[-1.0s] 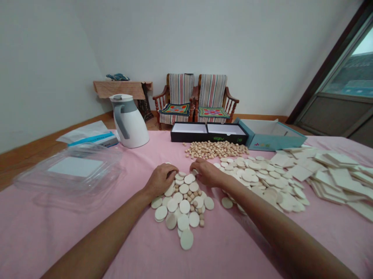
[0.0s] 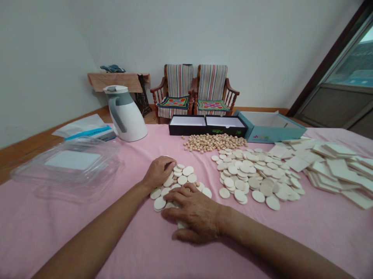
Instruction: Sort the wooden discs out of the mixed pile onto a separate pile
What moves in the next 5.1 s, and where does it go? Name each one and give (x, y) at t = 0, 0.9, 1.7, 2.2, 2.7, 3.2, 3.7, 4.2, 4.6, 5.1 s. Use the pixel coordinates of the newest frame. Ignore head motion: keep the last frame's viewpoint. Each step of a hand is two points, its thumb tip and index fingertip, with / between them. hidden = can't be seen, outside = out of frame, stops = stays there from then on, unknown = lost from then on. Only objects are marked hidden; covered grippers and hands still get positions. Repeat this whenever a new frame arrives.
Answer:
right hand: (174, 242)/(166, 217) (210, 170)/(206, 170) (245, 157)/(242, 154) (212, 177)/(207, 178) (208, 171)/(207, 173) (213, 168)/(210, 165) (215, 148)/(210, 147) (210, 171)/(206, 171) (211, 155)/(206, 154) (207, 164)/(202, 166)

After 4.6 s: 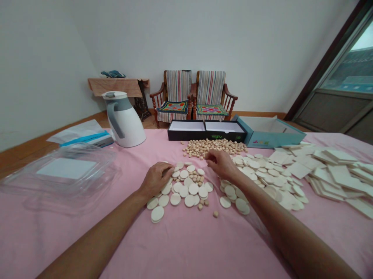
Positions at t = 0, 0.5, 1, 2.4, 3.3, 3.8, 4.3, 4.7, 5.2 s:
left hand: (174, 169)/(176, 169) (174, 170)/(176, 170) (174, 170)/(175, 170) (174, 170)/(176, 170) (174, 170)/(176, 169) (176, 171)/(179, 169) (183, 179)/(186, 177) stops
right hand: (211, 162)/(206, 160) (207, 171)/(202, 173) (210, 168)/(205, 169) (216, 155)/(211, 150) (206, 176)/(201, 175) (202, 174)/(197, 173) (206, 168)/(201, 166) (200, 172)/(193, 173) (208, 164)/(202, 161)

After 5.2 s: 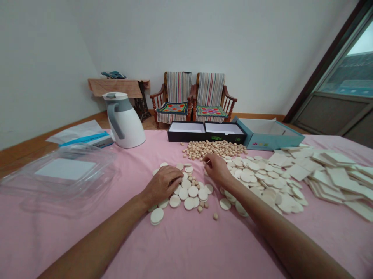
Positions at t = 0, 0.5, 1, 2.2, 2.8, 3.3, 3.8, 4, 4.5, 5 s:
right hand: (208, 166)/(202, 163) (192, 178)/(188, 178) (197, 179)/(193, 178) (206, 165)/(200, 163) (201, 178)/(196, 178) (202, 183)/(199, 183) (207, 172)/(202, 171) (206, 164)/(200, 160) (199, 189)/(194, 189) (203, 167)/(199, 163)

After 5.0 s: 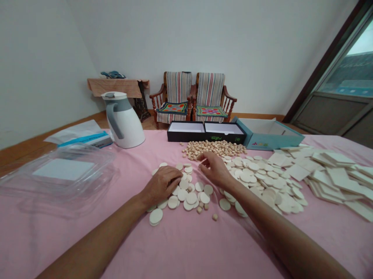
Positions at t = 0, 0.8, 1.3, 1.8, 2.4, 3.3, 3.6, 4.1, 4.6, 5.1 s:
right hand: (203, 167)/(198, 163) (202, 175)/(197, 173) (210, 173)/(204, 172) (191, 173)/(181, 165) (202, 177)/(194, 174) (209, 202)/(201, 198) (210, 200)/(206, 201) (211, 207)/(202, 208) (213, 160)/(209, 159) (200, 194)/(195, 197)

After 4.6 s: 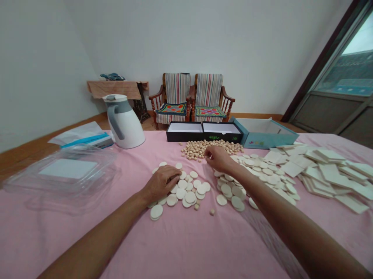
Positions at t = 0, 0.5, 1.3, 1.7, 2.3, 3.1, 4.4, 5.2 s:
right hand: (211, 159)/(207, 158) (199, 190)/(194, 193) (208, 161)/(203, 159) (201, 206)/(200, 203) (210, 178)/(205, 177) (203, 198)/(199, 198) (196, 181)/(190, 178) (207, 174)/(202, 172)

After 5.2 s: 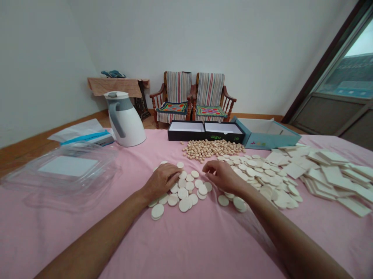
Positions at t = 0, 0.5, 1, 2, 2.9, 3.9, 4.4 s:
wooden disc: (207, 187) (219, 178) hidden hidden hidden hidden hidden
wooden disc: (198, 184) (198, 184) (198, 184) (198, 184) (198, 184) (198, 184) (215, 171)
right hand: (209, 174)/(204, 172) (224, 181)/(217, 177) (212, 190)/(202, 185) (203, 178)/(192, 169) (214, 181)/(209, 179) (210, 178)/(206, 178) (218, 174)/(215, 172)

